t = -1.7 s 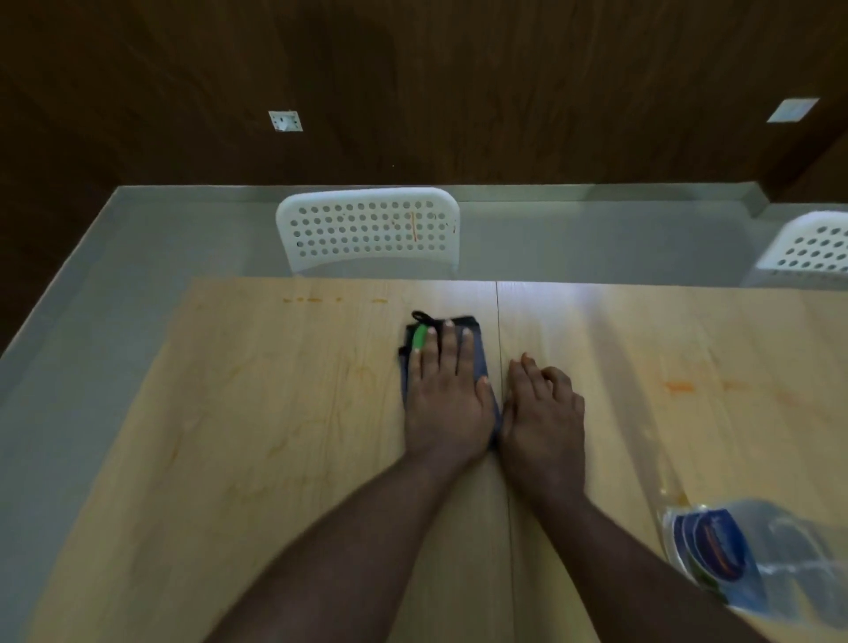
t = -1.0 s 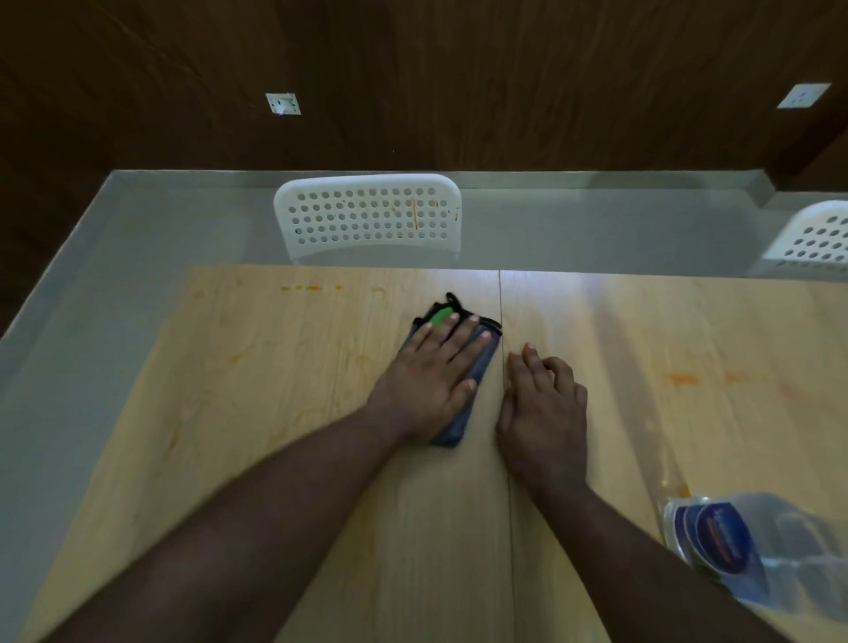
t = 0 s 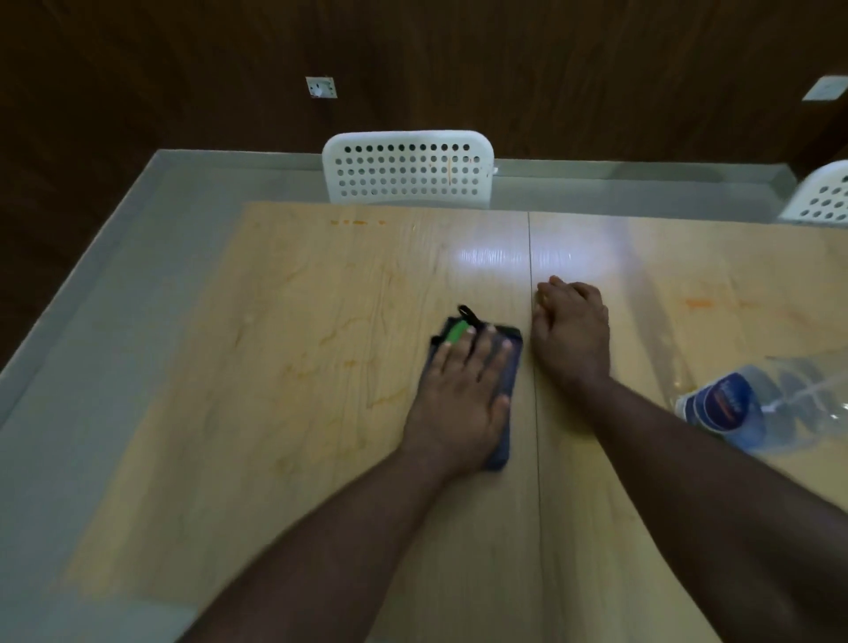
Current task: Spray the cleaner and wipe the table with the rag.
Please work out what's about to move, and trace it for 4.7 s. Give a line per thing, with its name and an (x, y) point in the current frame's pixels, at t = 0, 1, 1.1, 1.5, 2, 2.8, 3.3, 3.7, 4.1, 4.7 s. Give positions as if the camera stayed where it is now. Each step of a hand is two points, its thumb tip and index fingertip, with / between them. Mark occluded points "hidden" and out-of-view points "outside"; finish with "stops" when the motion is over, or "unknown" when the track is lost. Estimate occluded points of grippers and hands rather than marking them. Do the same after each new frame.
folded blue-grey rag with black trim and a green patch: (470, 390) (432, 504) (451, 568) (418, 487) (436, 466) (471, 394) (463, 250) (468, 293) (453, 269) (417, 500)
left hand: (505, 392)/(500, 338) (469, 493)/(429, 435) (495, 562)/(469, 489) (454, 481)/(420, 424) (472, 464)/(459, 403) (494, 406)/(509, 357) (489, 242)/(473, 212) (491, 301)/(501, 261) (479, 265)/(466, 228) (455, 496)/(430, 430)
right hand: (541, 310)/(543, 289) (538, 488)/(533, 446) (540, 492)/(533, 448) (536, 489)/(533, 445) (534, 488)/(534, 442) (550, 339)/(546, 335) (530, 315)/(536, 297) (530, 313)/(535, 298) (530, 310)/(535, 301) (492, 406)/(496, 382)

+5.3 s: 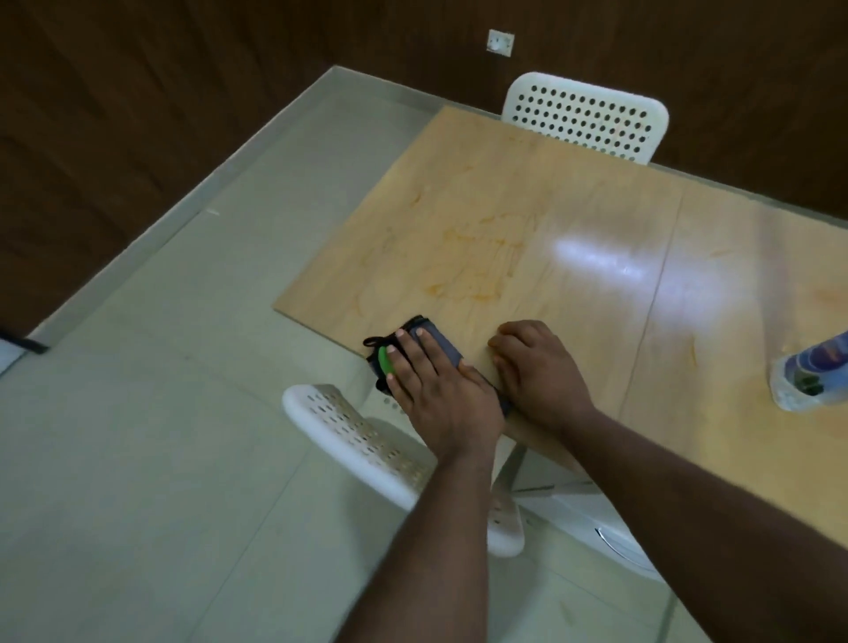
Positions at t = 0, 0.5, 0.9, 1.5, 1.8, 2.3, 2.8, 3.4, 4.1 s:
folded blue-grey rag with black trim and a green patch: (431, 373) (409, 361) (393, 360) (403, 363) (372, 341) (366, 338) (321, 314) (322, 321) (313, 318)
left hand: (459, 363)/(415, 334) (437, 351)/(388, 329) (418, 345)/(366, 336) (418, 348)/(369, 339) (384, 326)/(337, 320) (379, 326)/(331, 312) (337, 301)/(293, 290) (345, 309)/(320, 276) (339, 313)/(319, 275)
right hand: (500, 356)/(497, 344) (462, 339)/(461, 329) (459, 342)/(460, 329) (471, 336)/(463, 328) (474, 338)/(461, 326) (382, 286)/(370, 284) (356, 283)/(347, 271) (361, 276)/(354, 263) (360, 274)/(355, 259)

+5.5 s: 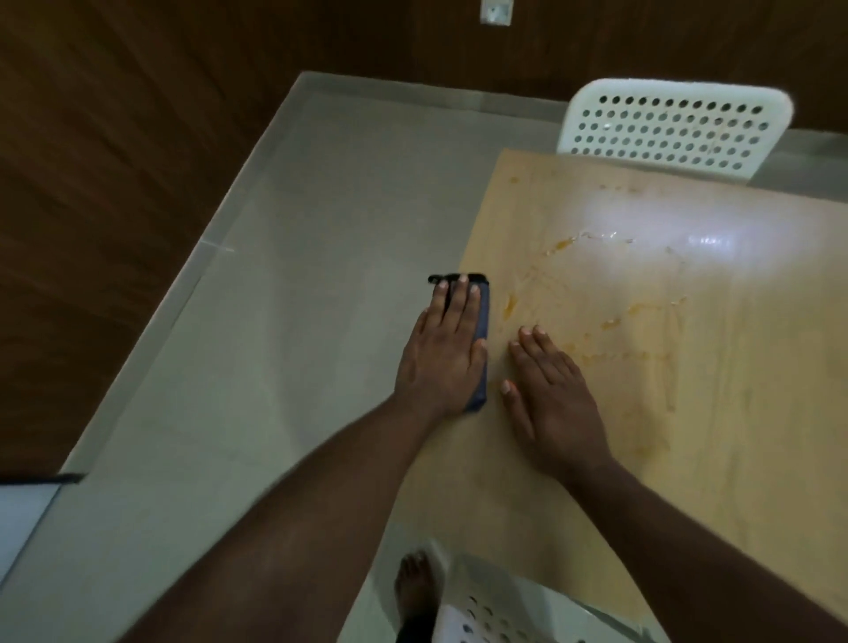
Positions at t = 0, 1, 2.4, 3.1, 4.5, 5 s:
folded blue-grey rag with black trim and a green patch: (453, 343) (477, 261) (505, 183) (521, 177) (498, 263) (493, 256)
left hand: (480, 336)/(467, 286) (502, 256)/(489, 214) (527, 176)/(517, 142) (551, 173)/(543, 137) (532, 266)/(533, 222) (523, 255)/(517, 210)
right hand: (509, 381)/(516, 339) (531, 258)/(564, 227) (542, 224)/(576, 189) (562, 222)/(594, 194) (580, 232)/(602, 204) (578, 329)/(597, 287)

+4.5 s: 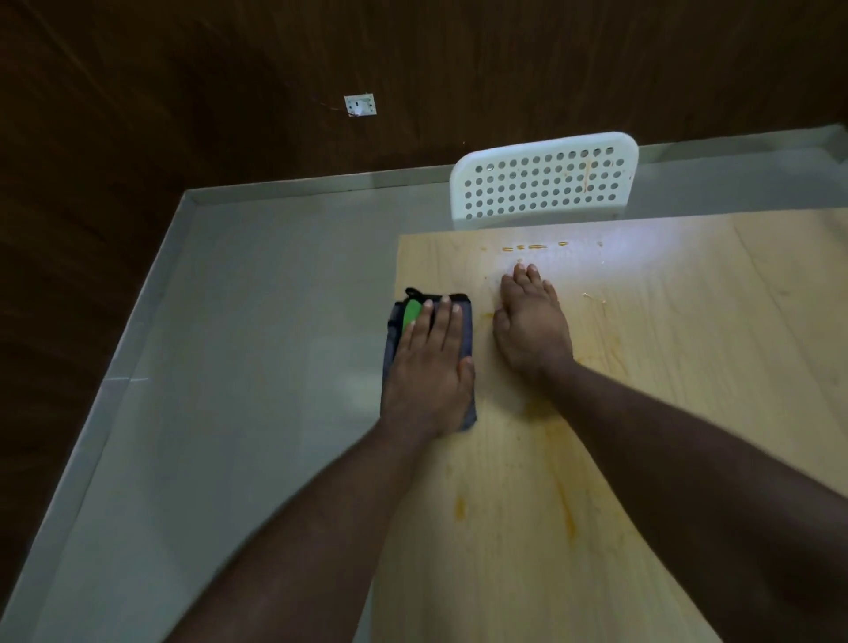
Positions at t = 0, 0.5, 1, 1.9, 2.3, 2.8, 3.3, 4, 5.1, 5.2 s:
folded blue-grey rag with black trim and a green patch: (429, 361) (422, 354) (416, 464) (448, 522) (423, 637) (434, 612) (418, 451) (447, 286) (466, 321) (459, 303)
left hand: (465, 356)/(451, 307) (452, 345)/(432, 299) (453, 459)/(436, 396) (489, 512)/(457, 444) (469, 628)/(445, 547) (478, 602)/(450, 523) (457, 442)/(432, 383) (476, 277)/(456, 240) (498, 316)/(486, 269) (490, 296)/(475, 253)
right hand: (500, 304)/(511, 270) (534, 415)/(536, 362) (537, 419)/(538, 366) (539, 424)/(538, 371) (540, 424)/(538, 370) (538, 425)/(537, 372) (537, 421)/(538, 368) (562, 308)/(562, 271) stops

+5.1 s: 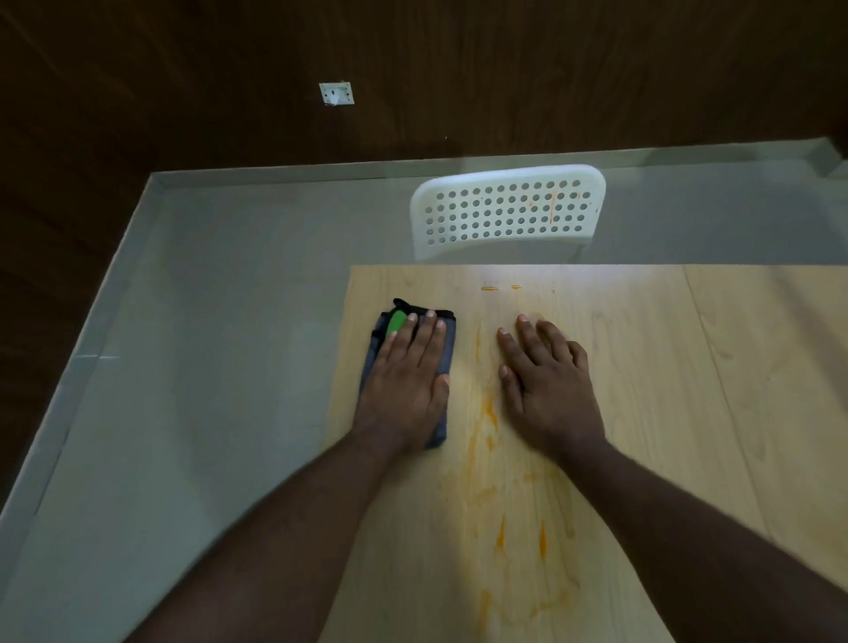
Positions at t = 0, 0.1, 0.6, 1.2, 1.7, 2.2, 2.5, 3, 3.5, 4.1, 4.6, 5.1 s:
folded blue-grey rag with black trim and a green patch: (407, 375) (402, 353) (433, 479) (447, 558) (457, 604) outside (426, 556) (442, 408) (481, 316) (483, 319) (460, 354) (478, 505)
left hand: (439, 372)/(431, 320) (434, 348)/(422, 300) (472, 474)/(458, 412) (492, 559)/(475, 487) (504, 608)/(482, 532) outside/(407, 594) (467, 548)/(439, 479) (478, 399)/(455, 346) (515, 309)/(495, 265) (517, 314)/(500, 269) (492, 349)/(474, 302) (520, 501)/(500, 434)
right hand: (506, 365)/(508, 327) (506, 365)/(508, 326) (514, 380)/(512, 344) (542, 517)/(534, 466) (541, 526)/(535, 471) (543, 526)/(535, 472) (543, 523)/(536, 466) (556, 380)/(548, 343) (555, 373)/(547, 339) (563, 375)/(556, 343) (564, 377)/(561, 341) (590, 444)/(585, 403)

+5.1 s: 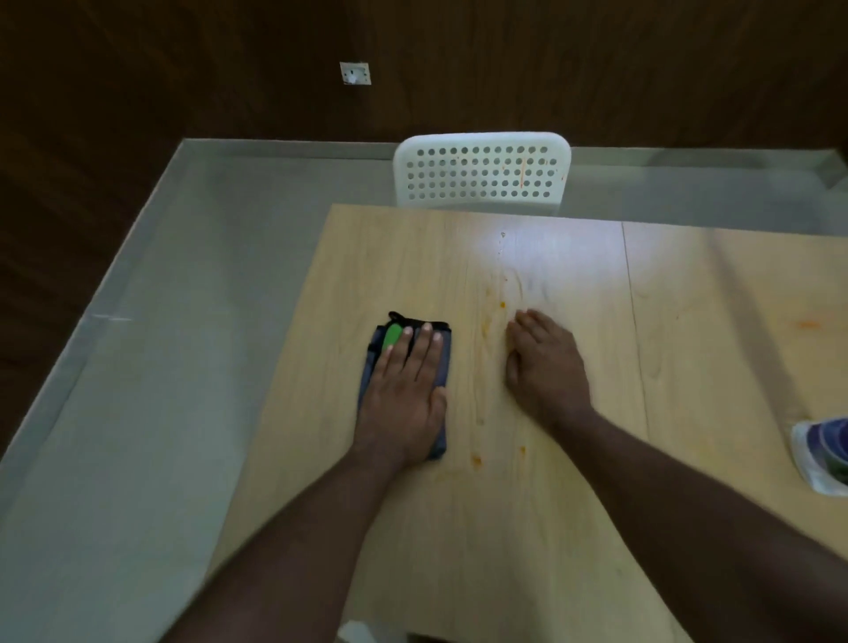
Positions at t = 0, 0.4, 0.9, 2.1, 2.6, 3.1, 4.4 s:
folded blue-grey rag with black trim and a green patch: (404, 387) (444, 410) (392, 464) (434, 352) (451, 255) (460, 284) (462, 356)
left hand: (439, 386)/(431, 334) (479, 411)/(468, 355) (429, 461)/(410, 405) (466, 349)/(453, 300) (480, 247)/(464, 212) (491, 284)/(487, 242) (491, 356)/(488, 307)
right hand: (508, 352)/(513, 323) (525, 419)/(525, 378) (525, 424)/(525, 380) (534, 343)/(531, 319) (539, 302)/(535, 278) (546, 301)/(546, 277) (545, 303)/(549, 277)

